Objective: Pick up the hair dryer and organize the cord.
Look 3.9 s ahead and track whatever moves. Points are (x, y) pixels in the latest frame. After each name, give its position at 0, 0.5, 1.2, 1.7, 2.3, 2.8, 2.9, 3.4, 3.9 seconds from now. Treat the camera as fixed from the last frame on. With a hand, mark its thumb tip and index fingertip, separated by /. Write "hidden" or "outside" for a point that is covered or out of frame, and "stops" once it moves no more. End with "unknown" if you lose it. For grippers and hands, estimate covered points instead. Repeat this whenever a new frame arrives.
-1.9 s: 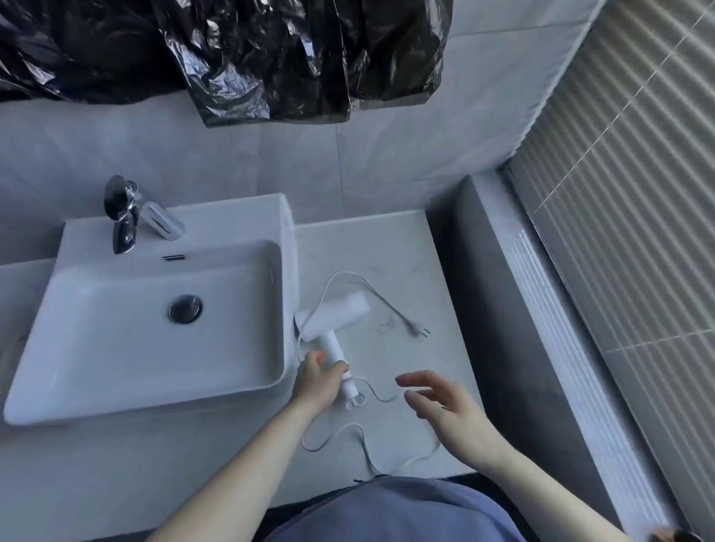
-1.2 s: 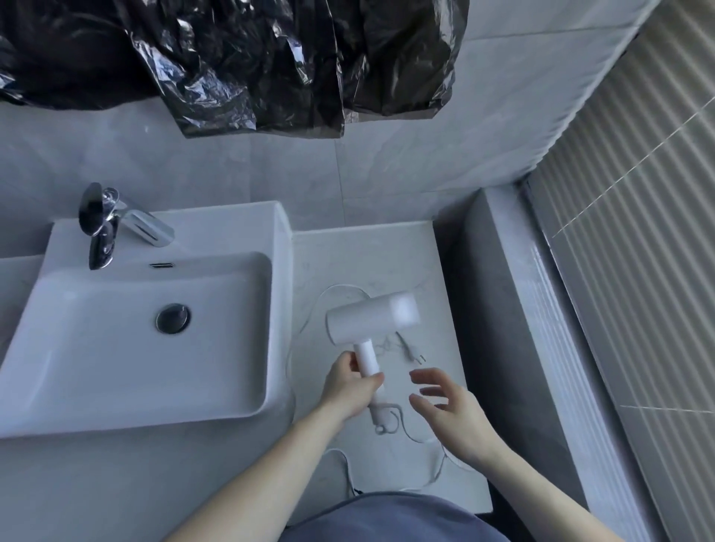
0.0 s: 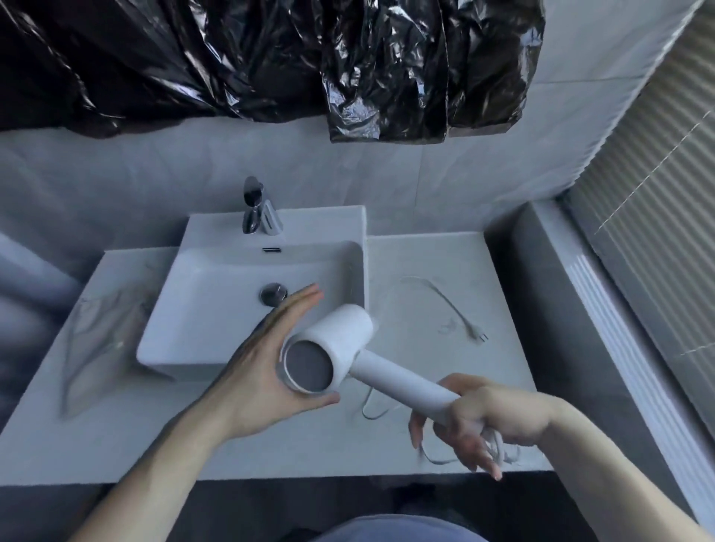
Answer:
white hair dryer with cord: (357, 360) (110, 423) (95, 422) (65, 492) outside (95, 532) (111, 530) outside outside
left hand: (340, 401)/(326, 294) (109, 427)/(121, 391) (46, 445)/(48, 414) (17, 522)/(43, 474) outside outside/(89, 536) outside/(97, 541) outside outside
right hand: (459, 433)/(418, 447) (290, 457)/(284, 490) outside outside outside (186, 532)/outside (198, 528)/outside outside outside

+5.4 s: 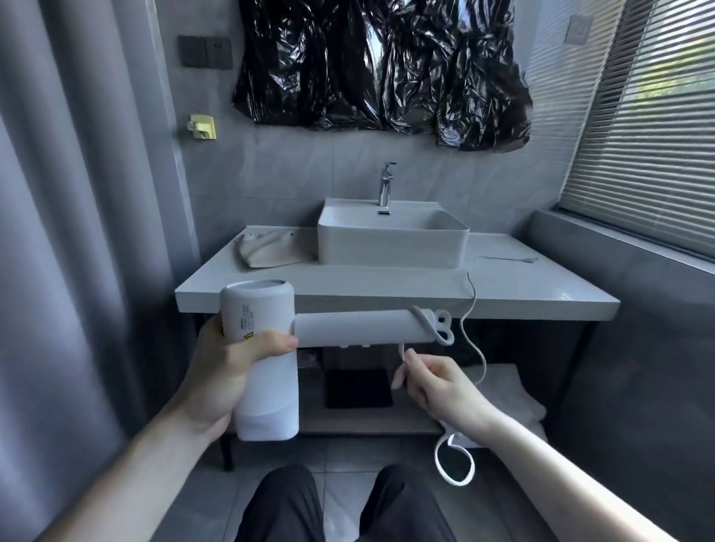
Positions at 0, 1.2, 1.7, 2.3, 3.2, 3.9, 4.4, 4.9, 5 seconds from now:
white hair dryer with cord: (294, 335) (300, 372) (291, 338) (288, 352) (310, 371) (271, 333) (302, 388) (314, 390) (311, 383)
left hand: (292, 346)/(287, 334) (298, 379)/(290, 363) (290, 346)/(288, 333) (293, 352)/(277, 337) (308, 383)/(302, 365) (275, 337)/(257, 319) (302, 397)/(291, 357) (315, 409)/(307, 367) (307, 401)/(301, 364)
right hand: (404, 351)/(398, 390) (406, 324)/(430, 340) (401, 365)/(404, 415) (372, 425)/(388, 461) (403, 330)/(435, 363) (390, 420)/(396, 467) (423, 351)/(437, 387) (426, 327)/(432, 358) (424, 338)/(432, 373)

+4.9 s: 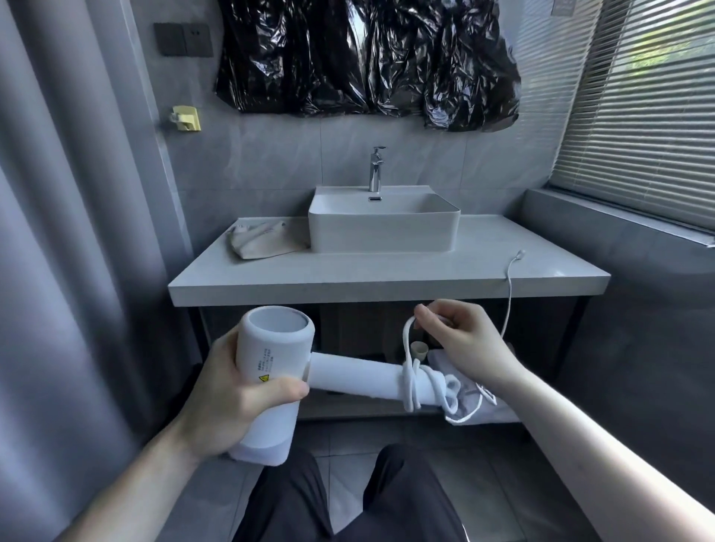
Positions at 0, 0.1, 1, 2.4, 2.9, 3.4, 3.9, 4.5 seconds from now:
white hair dryer with cord: (306, 372) (303, 366) (259, 335) (271, 326) (263, 335) (299, 377) (313, 392) (302, 383)
left hand: (306, 389)/(298, 350) (298, 382)/(292, 348) (265, 339)/(244, 320) (272, 338)/(267, 320) (268, 339)/(247, 321) (300, 387)/(290, 350) (316, 407)/(308, 366) (305, 394)/(297, 349)
right hand: (416, 306)/(423, 337) (415, 318)/(423, 351) (384, 403)/(406, 445) (388, 352)/(389, 397) (391, 356)/(411, 390) (381, 313)/(392, 326) (369, 317)/(380, 330) (405, 300)/(416, 319)

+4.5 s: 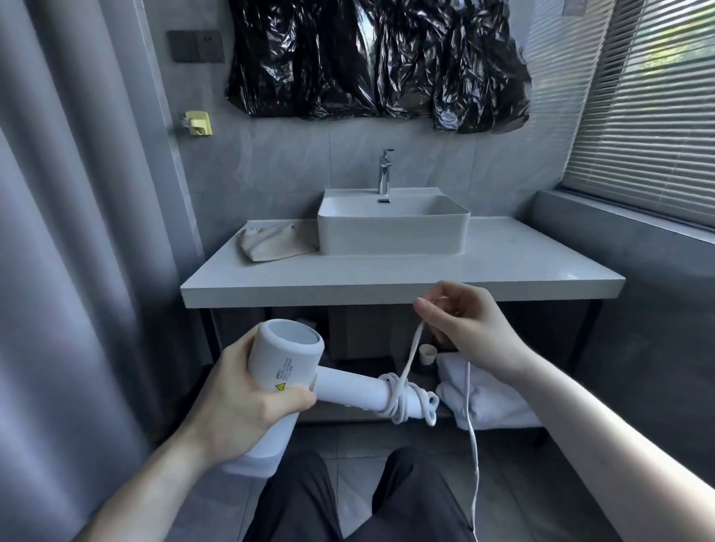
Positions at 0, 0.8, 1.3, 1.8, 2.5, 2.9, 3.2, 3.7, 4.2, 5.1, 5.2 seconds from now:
white hair dryer with cord: (313, 384) (289, 344) (278, 342) (314, 385) (283, 338) (267, 331) (286, 354) (316, 384) (311, 382) (317, 388) (314, 383)
left hand: (316, 396)/(309, 351) (287, 360)/(285, 343) (284, 350)/(262, 324) (317, 400)/(307, 358) (285, 352)/(279, 334) (272, 338)/(253, 320) (291, 362)/(271, 334) (318, 396)/(310, 363) (313, 391)/(306, 353) (316, 401)/(309, 373) (312, 398)/(306, 372)
right hand: (415, 303)/(426, 321) (394, 359)/(393, 386) (405, 370)/(430, 409) (404, 296)/(424, 328) (395, 350)/(401, 394) (392, 379)/(418, 413) (401, 344)/(435, 375) (392, 314)/(405, 325) (389, 309)/(403, 317) (402, 299)/(405, 304) (402, 299)/(405, 306)

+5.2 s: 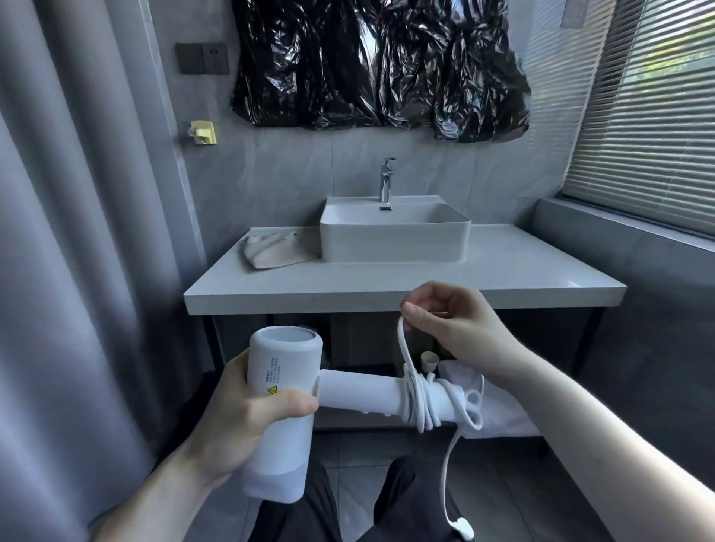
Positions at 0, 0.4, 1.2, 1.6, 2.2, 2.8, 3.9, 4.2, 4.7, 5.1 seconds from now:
white hair dryer with cord: (316, 391) (294, 365) (283, 372) (306, 382) (301, 388) (265, 340) (313, 406) (303, 391) (288, 359) (295, 370)
left hand: (315, 407)/(309, 380) (295, 378)/(291, 365) (287, 378)/(271, 359) (312, 389)/(296, 358) (295, 405)/(300, 387) (269, 345)/(253, 327) (314, 425)/(311, 380) (299, 409)/(300, 384) (292, 362)/(277, 349) (299, 375)/(283, 362)
right hand: (403, 308)/(407, 315) (406, 353)/(407, 372) (404, 330)/(430, 366) (377, 342)/(417, 374) (387, 327)/(415, 364) (388, 384)/(384, 419) (391, 320)/(395, 329) (387, 338)/(398, 356) (381, 386)/(385, 388) (372, 367)/(384, 348)

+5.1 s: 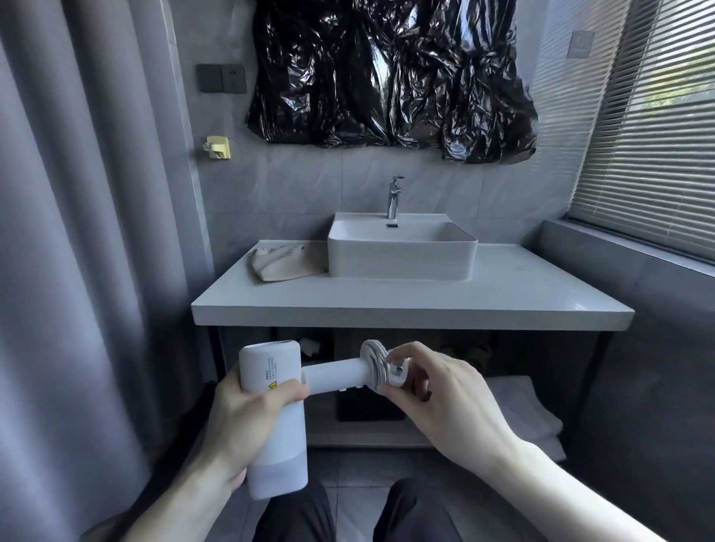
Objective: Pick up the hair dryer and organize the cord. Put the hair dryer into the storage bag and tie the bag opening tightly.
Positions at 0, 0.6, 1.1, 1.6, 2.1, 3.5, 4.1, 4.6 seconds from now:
white hair dryer with cord: (302, 386) (319, 418) (333, 405) (367, 306) (376, 280) (411, 311) (435, 466) (416, 507)
gray drawstring storage bag: (288, 262) (288, 262) (288, 262) (288, 262) (288, 262) (251, 300) (323, 531) (318, 529)
left hand: (305, 391)/(290, 378) (323, 418)/(311, 407) (342, 400)/(331, 391) (312, 284)/(305, 286) (294, 287)/(285, 278) (292, 305)/(298, 300) outside outside
right hand: (379, 386)/(391, 367) (367, 440)/(360, 396) (384, 442)/(383, 437) (387, 348)/(383, 346) (381, 319)/(387, 321) (417, 358)/(427, 363) outside outside

